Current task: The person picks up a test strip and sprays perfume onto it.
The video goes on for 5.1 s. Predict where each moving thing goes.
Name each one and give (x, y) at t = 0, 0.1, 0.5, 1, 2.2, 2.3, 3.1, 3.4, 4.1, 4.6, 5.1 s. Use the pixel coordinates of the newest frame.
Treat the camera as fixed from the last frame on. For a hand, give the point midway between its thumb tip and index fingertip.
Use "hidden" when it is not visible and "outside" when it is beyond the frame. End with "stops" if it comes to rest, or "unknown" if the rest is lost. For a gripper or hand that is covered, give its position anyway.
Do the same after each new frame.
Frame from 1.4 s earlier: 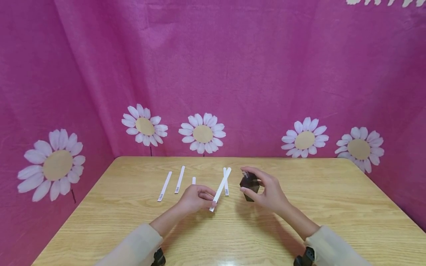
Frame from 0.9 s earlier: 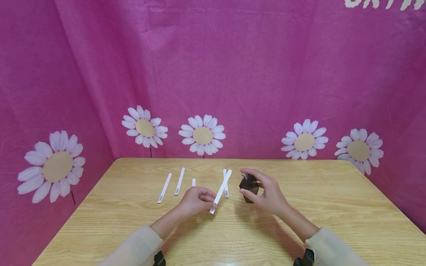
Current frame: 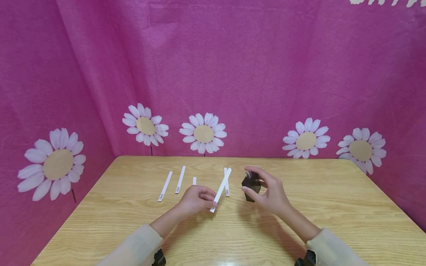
dark perfume bottle: (251, 186) (251, 187) (253, 186) (254, 186) (260, 187) (260, 187) (262, 189) (263, 190) (266, 191) (271, 193) (270, 193)
white paper test strip: (221, 190) (221, 190) (221, 190) (220, 190) (215, 179) (213, 179) (206, 180) stops
white paper test strip: (227, 184) (227, 184) (227, 184) (227, 184) (227, 184) (227, 184) (227, 184) (227, 184) (227, 184) (236, 188) (238, 195)
left hand: (220, 198) (220, 198) (219, 197) (219, 198) (216, 187) (215, 186) (209, 184) (216, 183) (233, 189) (229, 195) (230, 201)
right hand: (246, 177) (245, 177) (247, 177) (248, 177) (253, 178) (253, 178) (255, 180) (256, 181) (259, 182) (264, 183) (263, 183)

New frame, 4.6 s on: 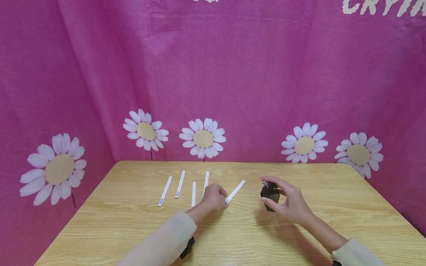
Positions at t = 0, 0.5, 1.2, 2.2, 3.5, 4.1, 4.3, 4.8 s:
dark perfume bottle: (270, 196) (269, 197) (264, 195) (257, 187) (257, 189) (257, 190) stops
white paper test strip: (235, 191) (237, 198) (232, 194) (227, 190) (223, 189) (220, 191) (218, 192) (215, 191)
left hand: (229, 199) (229, 204) (227, 203) (224, 201) (222, 200) (221, 201) stops
right hand: (263, 186) (262, 187) (256, 187) (249, 180) (250, 181) stops

